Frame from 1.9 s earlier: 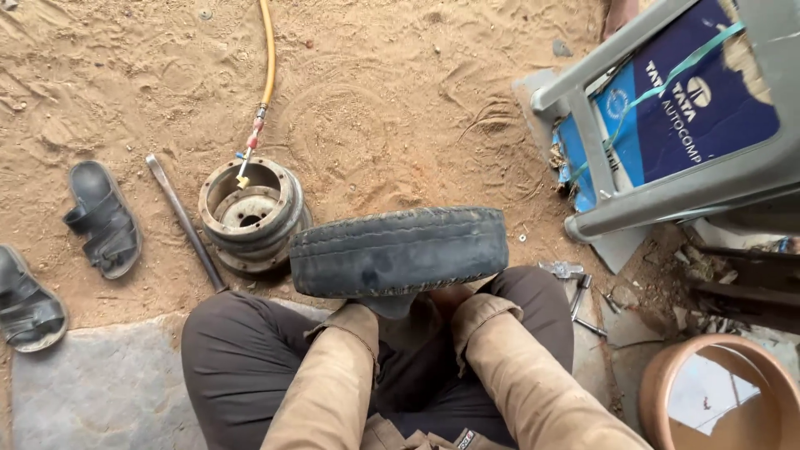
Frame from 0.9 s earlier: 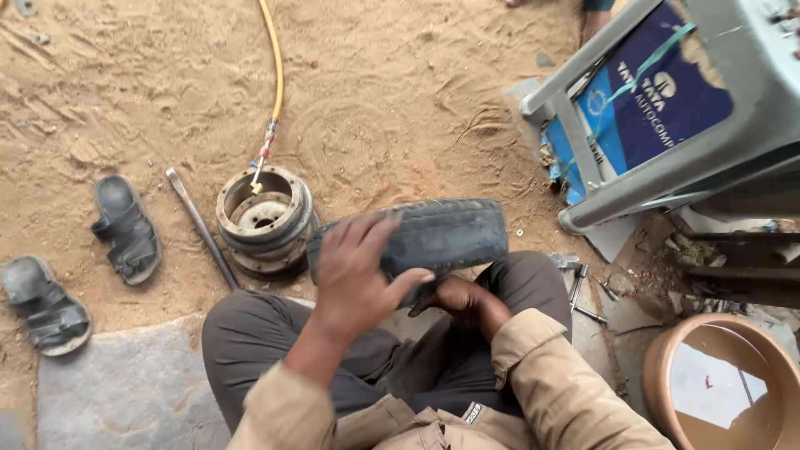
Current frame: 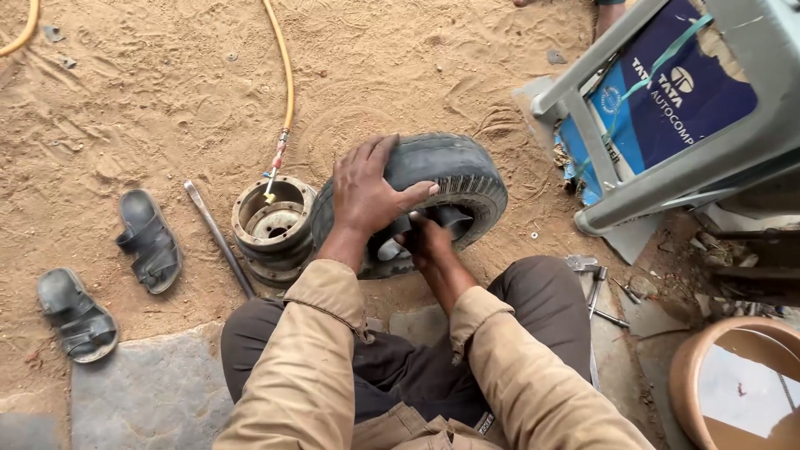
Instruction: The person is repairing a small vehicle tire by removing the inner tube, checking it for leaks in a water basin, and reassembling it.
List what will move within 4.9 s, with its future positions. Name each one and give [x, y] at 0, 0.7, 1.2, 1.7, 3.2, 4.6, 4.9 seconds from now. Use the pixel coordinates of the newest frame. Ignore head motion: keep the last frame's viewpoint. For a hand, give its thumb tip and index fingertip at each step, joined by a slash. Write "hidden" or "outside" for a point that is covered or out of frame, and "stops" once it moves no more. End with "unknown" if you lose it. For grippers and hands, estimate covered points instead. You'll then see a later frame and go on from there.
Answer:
small black worn tire: [410, 202] [400, 194] [400, 190] [402, 187] [400, 197] [407, 201] [407, 201]
black rubber inner tube: [431, 228] [425, 217] [421, 221] [427, 222] [420, 223] [409, 236] [426, 227]
left hand: [435, 191]/[393, 136] [407, 178]/[361, 133] [404, 177]/[358, 134] [409, 177]/[364, 132] [410, 174]/[367, 132] [435, 192]/[379, 134] [436, 197]/[383, 137]
right hand: [413, 215]/[410, 210] [399, 238]/[391, 225] [393, 247]/[386, 236] [370, 245]/[376, 235] [364, 242]/[366, 236] [417, 253]/[410, 244] [405, 250]/[382, 228]

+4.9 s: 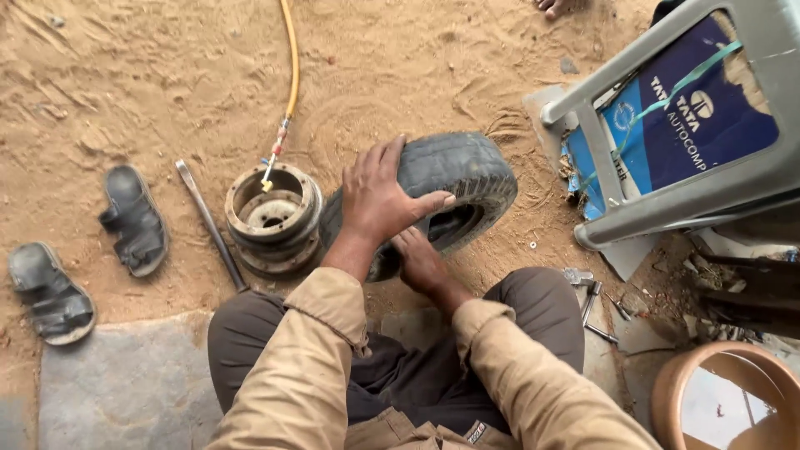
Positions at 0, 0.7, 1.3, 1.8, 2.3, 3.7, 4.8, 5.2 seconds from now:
small black worn tire: [419, 202] [417, 198] [426, 199] [421, 198] [419, 197] [426, 201] [410, 220] [412, 218]
black rubber inner tube: [431, 229] [415, 232] [408, 236] [423, 229] [425, 221] [430, 237] [398, 264] [404, 260]
left hand: [449, 200]/[398, 135] [449, 197]/[399, 132] [447, 190]/[394, 131] [446, 190]/[394, 129] [443, 189]/[391, 128] [463, 189]/[399, 134] [412, 195]/[366, 160] [411, 197]/[366, 161]
right hand: [408, 250]/[386, 226] [402, 262]/[394, 235] [401, 244]/[390, 236] [385, 247]/[388, 242] [422, 242]/[409, 228] [359, 277]/[384, 247] [406, 240]/[411, 240] [422, 271]/[409, 260]

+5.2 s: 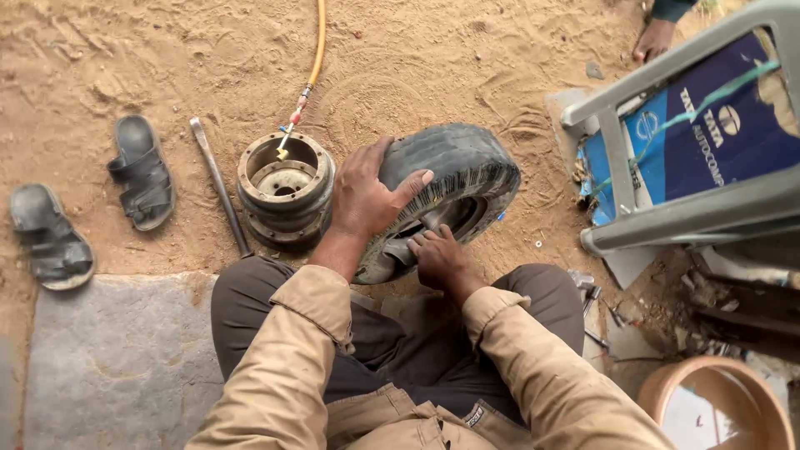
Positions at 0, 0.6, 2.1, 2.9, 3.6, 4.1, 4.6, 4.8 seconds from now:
small black worn tire: [428, 200] [428, 205] [418, 183] [418, 182] [421, 190] stops
black rubber inner tube: [406, 246] [419, 235] [404, 236] [405, 233] [404, 238] [403, 240] [461, 226] [402, 235]
left hand: [430, 178]/[387, 139] [427, 183]/[386, 140] [472, 202]/[466, 195] [468, 209]/[466, 210] [474, 209]/[469, 197] [473, 196]/[471, 181] [462, 237]/[461, 199] [465, 236]/[459, 208]
right hand: [424, 259]/[411, 246] [430, 267]/[418, 252] [472, 116]/[468, 111] [464, 116]/[463, 110] [459, 123]/[461, 117] [463, 126]/[465, 120] stops

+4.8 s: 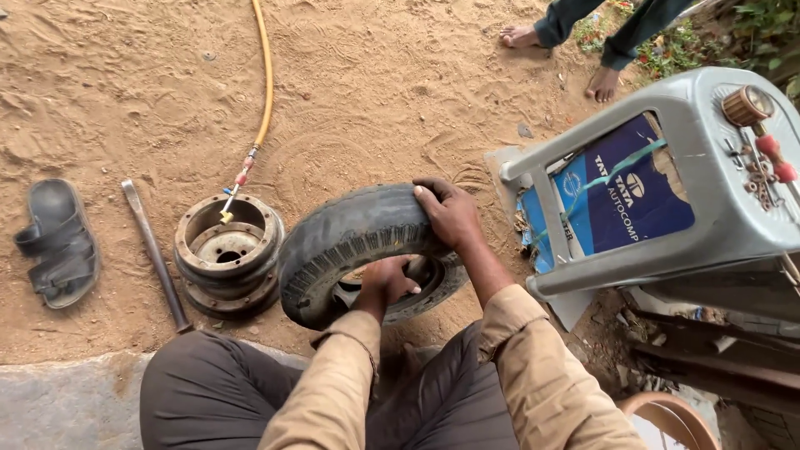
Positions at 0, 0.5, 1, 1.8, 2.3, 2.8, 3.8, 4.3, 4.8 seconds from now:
black rubber inner tube: [352, 294] [353, 295] [355, 293] [356, 294] [418, 274] [357, 287] [406, 277] [405, 280] [395, 279]
left hand: [417, 292]/[410, 262] [417, 280]/[412, 261] [424, 277]/[422, 263] [423, 260]/[428, 249] [407, 298]/[403, 273] [410, 285]/[406, 269] [397, 250]/[393, 256] [399, 301]/[391, 281] [395, 288]/[385, 278]

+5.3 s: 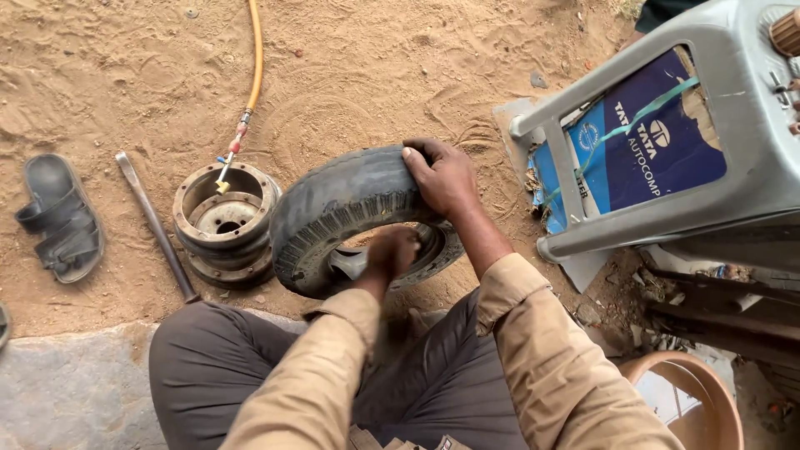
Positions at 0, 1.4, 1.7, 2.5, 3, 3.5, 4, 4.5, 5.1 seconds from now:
small black worn tire: [368, 221] [374, 222] [385, 237] [411, 249] [396, 242] [392, 228] stops
black rubber inner tube: [352, 261] [360, 266] [360, 266] [382, 272] [361, 271] [355, 265] [353, 265] [348, 267] [345, 266]
left hand: [412, 243]/[417, 242] [408, 272]/[408, 272] [364, 181]/[334, 158] [373, 184]/[352, 188] [370, 173]/[343, 175] [350, 162]/[331, 181] [352, 165]/[329, 177] [353, 164]/[330, 180] [343, 155]/[324, 177]
right hand: [407, 152]/[409, 143] [411, 153]/[413, 143] [417, 169]/[423, 154] [354, 278]/[361, 275] [342, 267]/[353, 267] [372, 267]/[372, 250] [362, 268]/[371, 247] [354, 270]/[371, 261] [351, 286]/[346, 264]

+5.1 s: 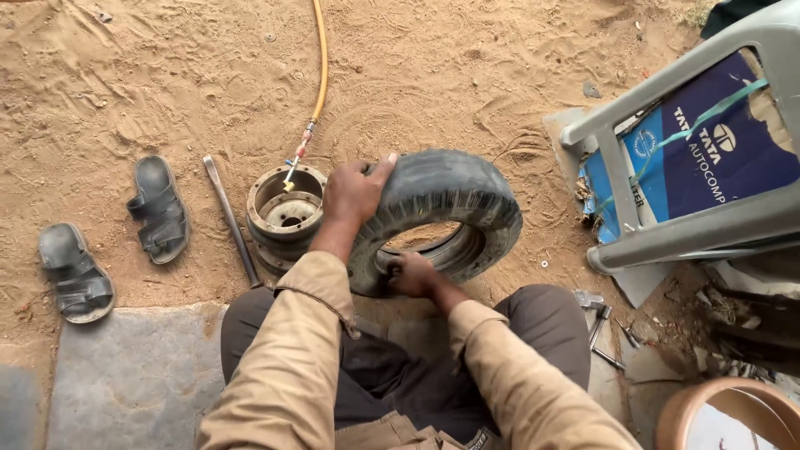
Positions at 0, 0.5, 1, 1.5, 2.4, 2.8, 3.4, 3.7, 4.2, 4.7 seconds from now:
black rubber inner tube: [390, 262] [389, 260] [412, 261] hidden hidden hidden hidden hidden hidden hidden
left hand: [391, 154]/[373, 175] [392, 151]/[372, 170] [397, 168]/[376, 183] [344, 251]/[368, 258] [414, 320]/[403, 267] [416, 323]/[413, 268] [428, 321]/[420, 261] [440, 326]/[423, 266] [436, 322]/[420, 263] [430, 317]/[421, 257]
right hand: [394, 282]/[390, 262] [389, 273]/[389, 234] [502, 202]/[464, 192] [375, 258]/[403, 229] [439, 288]/[431, 266] [426, 279]/[425, 275] outside outside outside outside

